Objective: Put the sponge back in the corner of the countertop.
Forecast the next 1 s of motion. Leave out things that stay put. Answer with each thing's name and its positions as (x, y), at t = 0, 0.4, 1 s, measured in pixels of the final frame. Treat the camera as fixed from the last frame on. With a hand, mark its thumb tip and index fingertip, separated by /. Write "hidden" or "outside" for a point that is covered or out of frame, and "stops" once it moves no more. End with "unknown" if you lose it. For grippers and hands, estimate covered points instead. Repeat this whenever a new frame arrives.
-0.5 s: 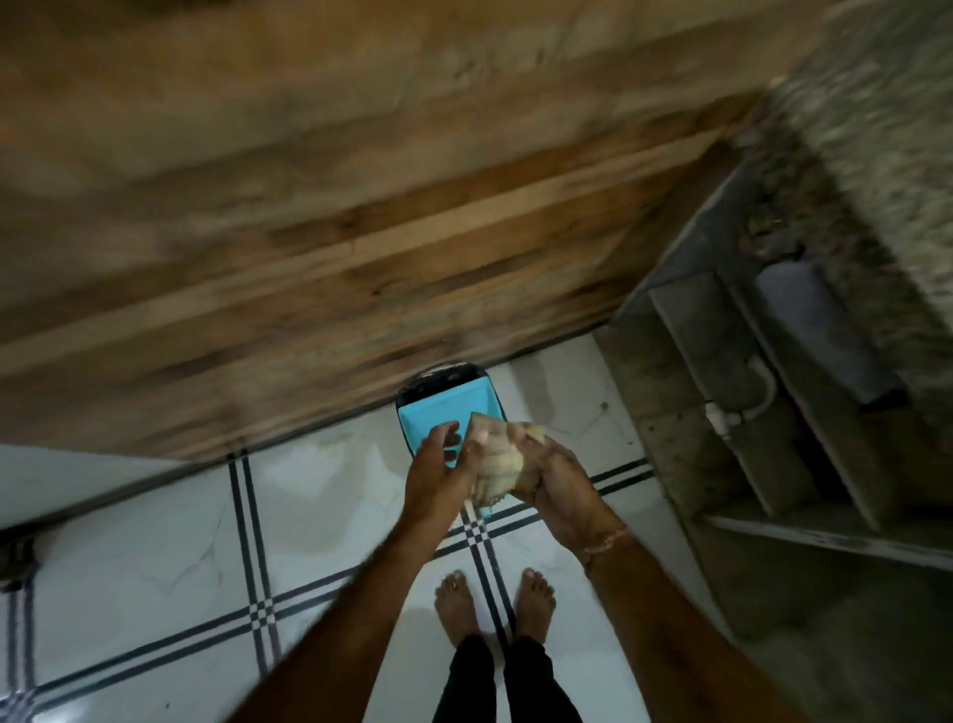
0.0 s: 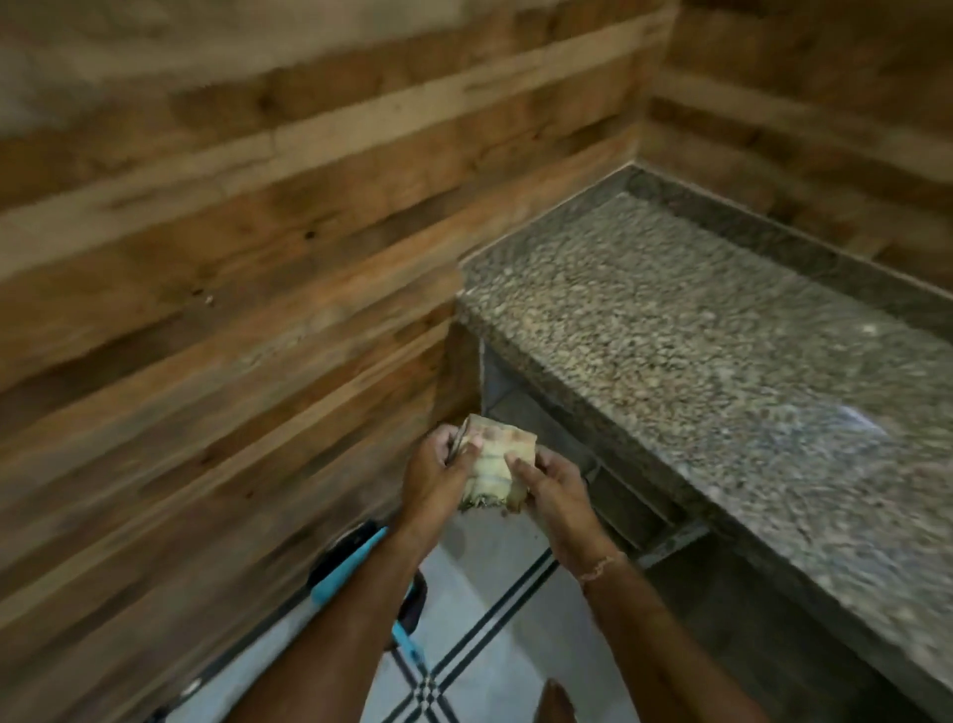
yellowish folded sponge cloth: (493, 462) (613, 369) (586, 352)
left hand: (475, 443)/(478, 444) (601, 372)/(594, 349) (579, 355)/(585, 335)
right hand: (509, 461)/(503, 456) (628, 362)/(623, 367) (605, 359)/(608, 345)

